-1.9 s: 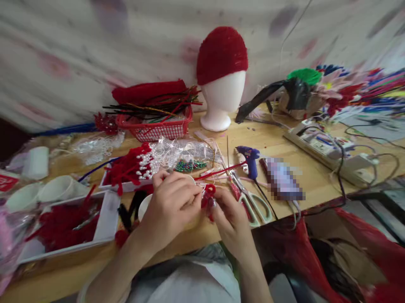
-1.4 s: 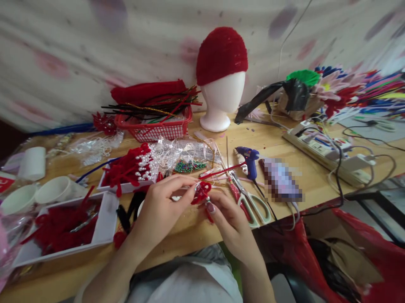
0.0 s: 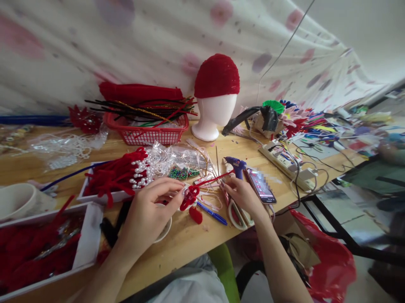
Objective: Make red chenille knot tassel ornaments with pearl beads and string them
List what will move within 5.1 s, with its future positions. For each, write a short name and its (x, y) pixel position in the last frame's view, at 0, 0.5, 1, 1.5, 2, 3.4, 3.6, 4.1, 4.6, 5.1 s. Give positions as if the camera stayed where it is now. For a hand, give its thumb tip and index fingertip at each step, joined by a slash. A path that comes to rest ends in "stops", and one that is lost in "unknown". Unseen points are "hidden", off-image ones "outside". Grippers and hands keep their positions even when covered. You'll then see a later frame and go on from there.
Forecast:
left hand: (180, 191)/(185, 193) (180, 190)/(185, 192) (183, 190)/(187, 192) (182, 187)/(185, 188) (188, 185)/(187, 186) (184, 185)/(184, 185) (185, 185)/(185, 185) (187, 186)/(186, 187) stops
right hand: (224, 185)/(228, 190) (225, 183)/(223, 179) (233, 185)/(228, 184) (229, 181)/(226, 184) (253, 175)/(250, 179) (219, 203)/(215, 204) (215, 209)/(213, 206) (216, 212)/(209, 210) (211, 211)/(211, 211) (226, 196)/(224, 201)

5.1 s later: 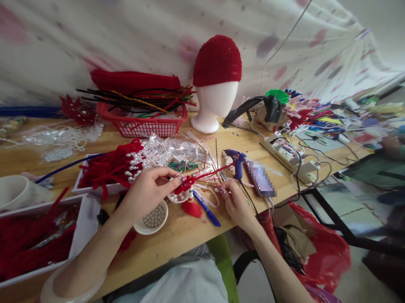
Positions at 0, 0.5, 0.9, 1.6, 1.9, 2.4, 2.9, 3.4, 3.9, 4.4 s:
red chenille knot ornament with tassel: (185, 183) (187, 180) (186, 179) (186, 180) (186, 183) (188, 182) (188, 177) (193, 179) (196, 190) (201, 186)
thin pale pink string: (218, 190) (236, 166) (239, 154) (241, 158) (251, 170) (238, 169) (227, 171) (221, 217) (208, 203) (211, 201)
small pinkish-red thread snips: (223, 187) (223, 187) (223, 190) (220, 173) (237, 185) (228, 193) (217, 182) hidden hidden hidden
left hand: (183, 179)/(182, 181) (185, 174)/(184, 179) (184, 174)/(183, 180) (184, 176)/(183, 179) (185, 178)/(184, 182) (185, 177)/(185, 181) (186, 173)/(187, 175) (189, 176)/(190, 177) (193, 183)/(201, 182) (199, 177)/(204, 178)
right hand: (225, 188)/(222, 193) (241, 155)/(240, 162) (238, 149)/(239, 153) (252, 138)/(252, 145) (263, 139)/(262, 146) (247, 150)/(252, 150) (243, 165)/(236, 158) (233, 218)/(232, 216) (201, 191)/(198, 194) (204, 188)/(202, 185)

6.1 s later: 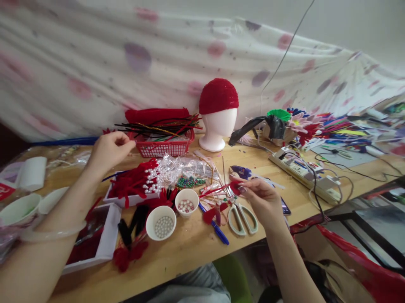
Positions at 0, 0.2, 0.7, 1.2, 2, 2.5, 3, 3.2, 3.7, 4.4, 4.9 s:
red chenille knot ornament with tassel: (235, 187) (234, 186) (222, 197) (218, 197) (210, 202) (213, 215) (211, 219) (210, 216) (212, 219) (214, 219) (215, 213)
thin pale pink string: (225, 198) (225, 198) (220, 188) hidden hidden hidden hidden hidden hidden hidden hidden
left hand: (143, 142)/(135, 146) (176, 166)/(173, 161) (220, 195)/(220, 200) (214, 200)/(215, 199) (206, 197)/(209, 203) (205, 209)/(212, 212) (203, 210)/(209, 210) (204, 208)/(208, 210) (205, 209)/(207, 213) (207, 210)/(211, 211) (204, 203)/(209, 205)
right hand: (239, 188)/(241, 187) (238, 187)/(240, 186) (226, 200)/(230, 196) (226, 197)/(229, 194) (211, 198)/(211, 198) (209, 196)/(212, 196) (211, 200)/(216, 204) (215, 201)/(213, 206) (219, 204)/(220, 208) (228, 208)/(229, 214) (228, 205)/(222, 209)

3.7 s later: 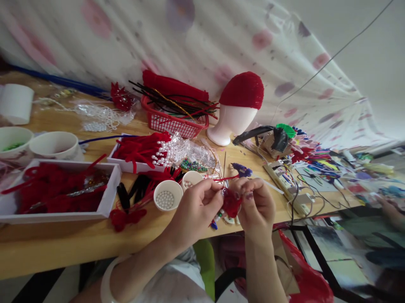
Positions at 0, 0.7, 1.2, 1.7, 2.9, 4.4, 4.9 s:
red chenille knot ornament with tassel: (231, 203) (234, 203) (236, 198) (241, 196) (236, 189) (238, 186) (242, 193)
left hand: (224, 193)/(225, 196) (229, 193)/(231, 195) (228, 187)/(232, 190) (235, 193)/(236, 187) (227, 201)/(232, 206) (247, 192)/(231, 194) (241, 205)/(236, 206)
right hand: (244, 191)/(242, 195) (252, 196)/(250, 201) (251, 194)/(243, 196) (250, 193)/(242, 197) (248, 185)/(244, 193) (253, 175)/(237, 169) (243, 198)/(234, 191)

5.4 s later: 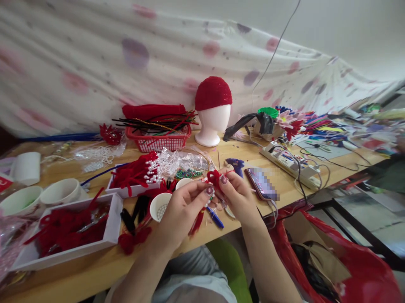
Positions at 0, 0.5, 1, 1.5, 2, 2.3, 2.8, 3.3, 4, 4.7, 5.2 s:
red chenille knot ornament with tassel: (214, 179) (210, 178) (208, 176) (210, 183) (211, 191) (209, 192) (206, 191) (213, 193) (221, 188) (221, 193) (213, 195)
thin pale pink string: hidden hidden (209, 210) (213, 203) (214, 203) (212, 201) (211, 199) (218, 183) (213, 184) (218, 180) (218, 183)
left hand: (219, 191)/(217, 193) (214, 194)/(210, 191) (207, 184)/(206, 172) (206, 184)/(208, 179) (211, 184)/(207, 183) (207, 186)/(206, 187) (204, 186)/(203, 186) (217, 187)/(213, 188) (208, 197)/(213, 193) (219, 198)/(221, 175) (210, 197)/(215, 189)
right hand: (217, 177)/(213, 182) (209, 175)/(210, 182) (204, 179)/(210, 182) (211, 172)/(212, 179) (215, 179)/(217, 185) (217, 187)/(217, 188) (220, 190)/(217, 190) (222, 182)/(222, 188) (228, 178)/(216, 192) (231, 179)/(220, 181) (222, 193)/(216, 192)

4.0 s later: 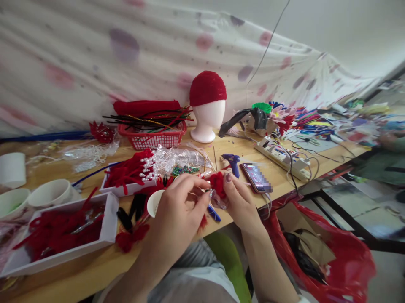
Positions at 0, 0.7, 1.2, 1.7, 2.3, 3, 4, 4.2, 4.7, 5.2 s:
red chenille knot ornament with tassel: (218, 183) (218, 188) (210, 190) (211, 190) (211, 190) (209, 190) (206, 191) (204, 190) (199, 187) (201, 187)
thin pale pink string: (210, 178) (215, 175) (215, 178) (211, 178) (210, 177) (218, 205) hidden hidden hidden (192, 215)
left hand: (205, 192)/(210, 188) (216, 192)/(218, 170) (207, 192)/(212, 183) (202, 184)/(198, 183) (199, 185)/(199, 185) (197, 183)/(197, 183) (204, 192)/(196, 176) (200, 186)/(199, 185) (200, 187)/(191, 178) (196, 180)/(191, 176)
right hand: (224, 173)/(213, 187) (228, 173)/(217, 176) (219, 187)/(213, 186) (222, 189)/(210, 188) (220, 197)/(203, 184) (219, 196)/(202, 191) (211, 193)/(201, 192) (209, 194)/(199, 193) (205, 197)/(197, 191) (206, 191)/(199, 192)

